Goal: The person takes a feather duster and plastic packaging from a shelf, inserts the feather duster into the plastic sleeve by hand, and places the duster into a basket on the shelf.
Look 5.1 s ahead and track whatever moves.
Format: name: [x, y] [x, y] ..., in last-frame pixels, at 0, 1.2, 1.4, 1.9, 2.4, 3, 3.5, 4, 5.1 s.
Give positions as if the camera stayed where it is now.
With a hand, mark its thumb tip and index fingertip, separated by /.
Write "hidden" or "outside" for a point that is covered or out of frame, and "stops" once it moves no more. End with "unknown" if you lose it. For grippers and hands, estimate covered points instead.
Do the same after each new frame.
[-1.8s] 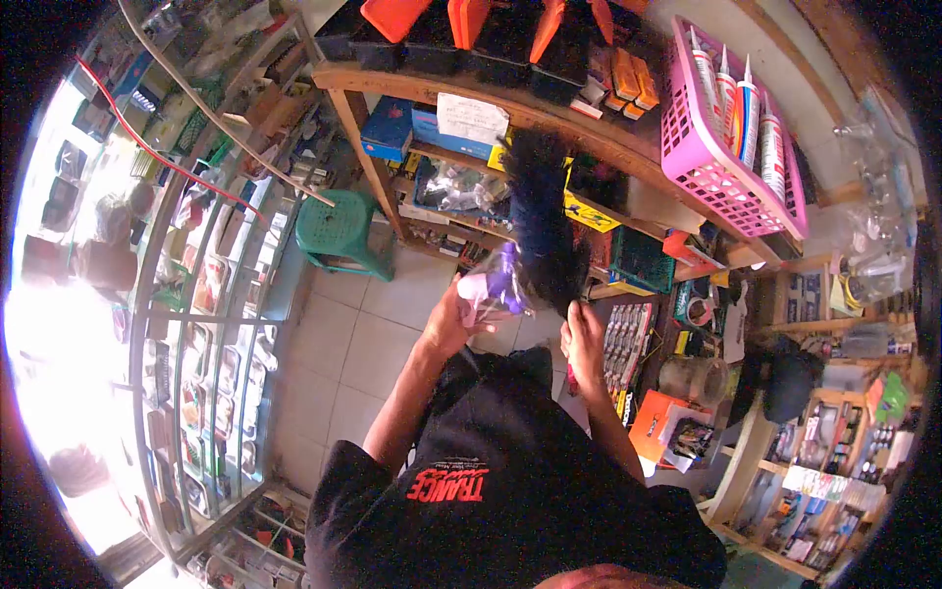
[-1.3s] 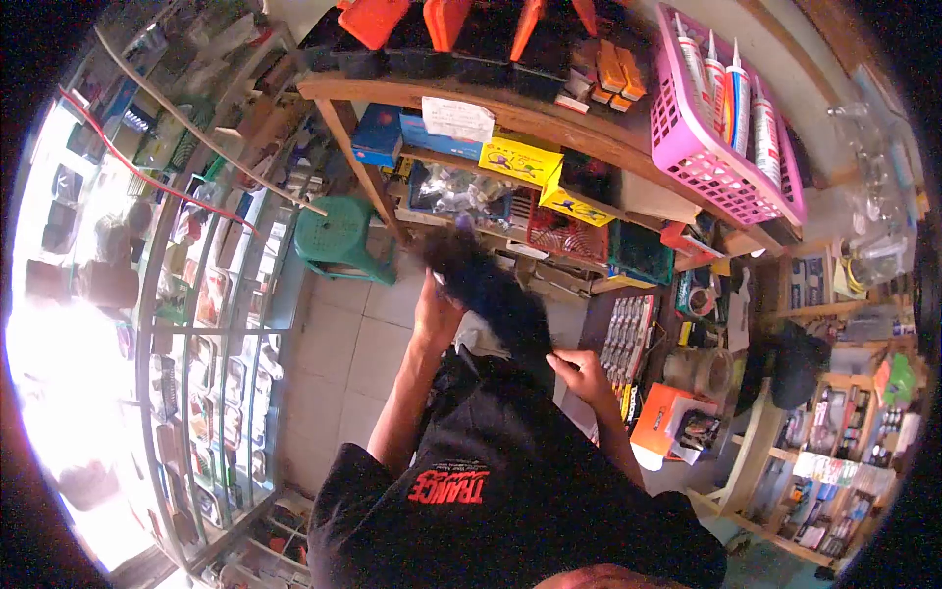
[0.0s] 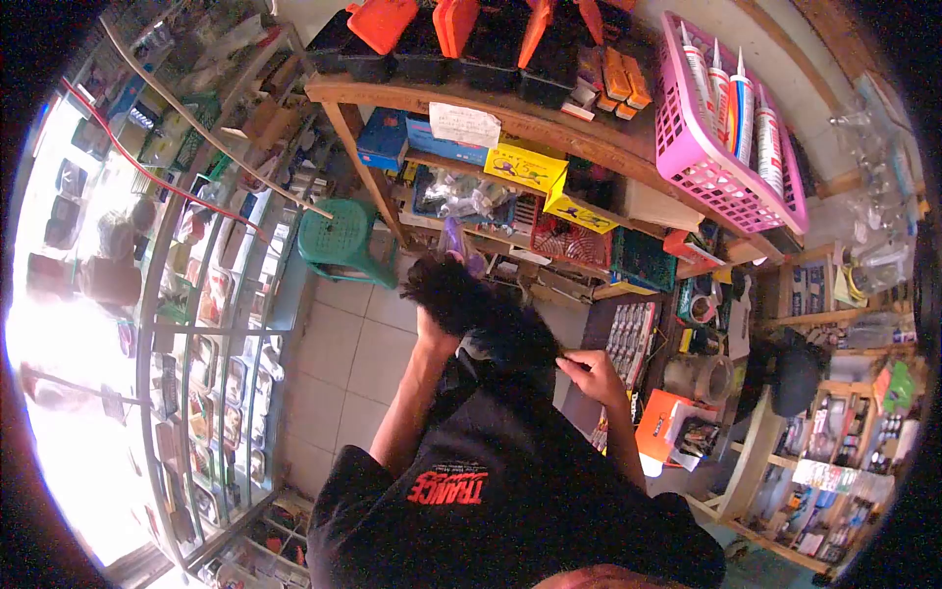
black feather duster with pink handle: [493, 320] [493, 298] [502, 311] [494, 320] [523, 299] [522, 294] [504, 318] [524, 302] [516, 315]
pink and purple item in clear plastic packaging: [459, 258] [480, 234] [451, 233] [441, 235] [432, 246] [452, 260] [460, 248] [441, 257] hidden
left hand: [469, 285]/[471, 259] [462, 267]/[488, 247] [454, 265]/[467, 239] [407, 260]/[446, 243] [399, 266]/[438, 246] [440, 256]/[469, 243] [449, 270]/[467, 256] [415, 268]/[436, 258] [449, 276]/[461, 270]
right hand: [559, 364]/[558, 357] [537, 368]/[539, 362] [554, 372]/[554, 369] [560, 370]/[569, 379] [567, 366]/[572, 369] [569, 364]/[571, 362] [568, 368]/[571, 369] [577, 367]/[583, 366] [583, 369]/[584, 369]

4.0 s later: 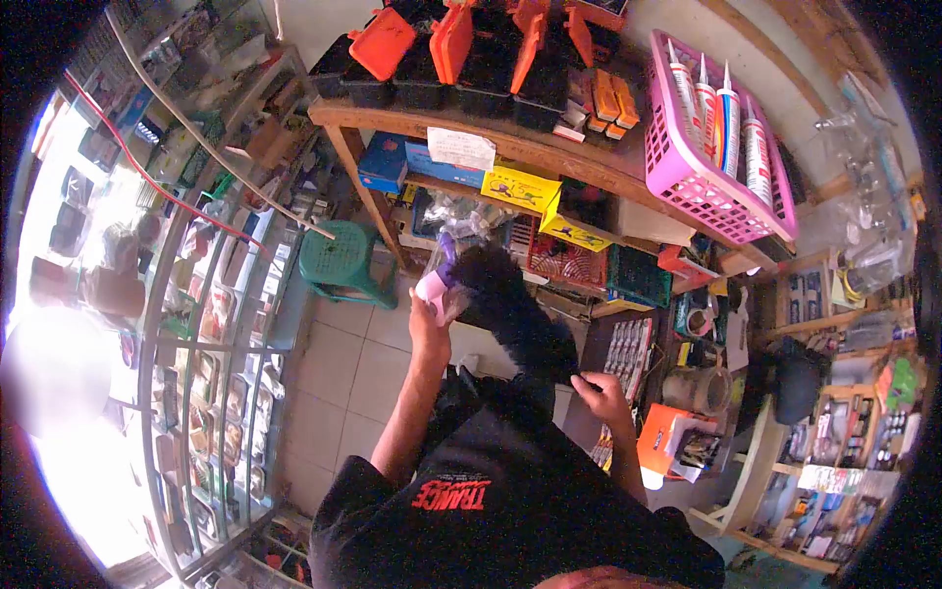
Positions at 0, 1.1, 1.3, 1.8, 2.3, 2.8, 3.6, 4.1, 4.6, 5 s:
black feather duster with pink handle: [521, 320] [512, 333] [508, 342] [525, 325] [534, 305] [518, 309] [497, 328] [498, 312] [705, 174] [778, 174]
pink and purple item in clear plastic packaging: [440, 277] hidden hidden [472, 317] [473, 308] [463, 303] [479, 259] [488, 266] [469, 266] [471, 284]
left hand: [415, 288]/[435, 277] [447, 295]/[459, 289] [449, 300]/[458, 289] [451, 296]/[465, 295] [444, 291]/[464, 292] [444, 285]/[472, 287] [448, 288]/[476, 279] [453, 283]/[478, 267] [441, 272]/[471, 260] [437, 285]/[464, 273]
right hand: [573, 382]/[579, 380] [579, 383]/[581, 384] [574, 385]/[577, 385] [583, 372]/[589, 384] [582, 368]/[582, 375] [575, 366]/[582, 381] [559, 373]/[562, 387] [551, 372]/[555, 384] [741, 297]/[751, 261] [771, 252]/[785, 213]

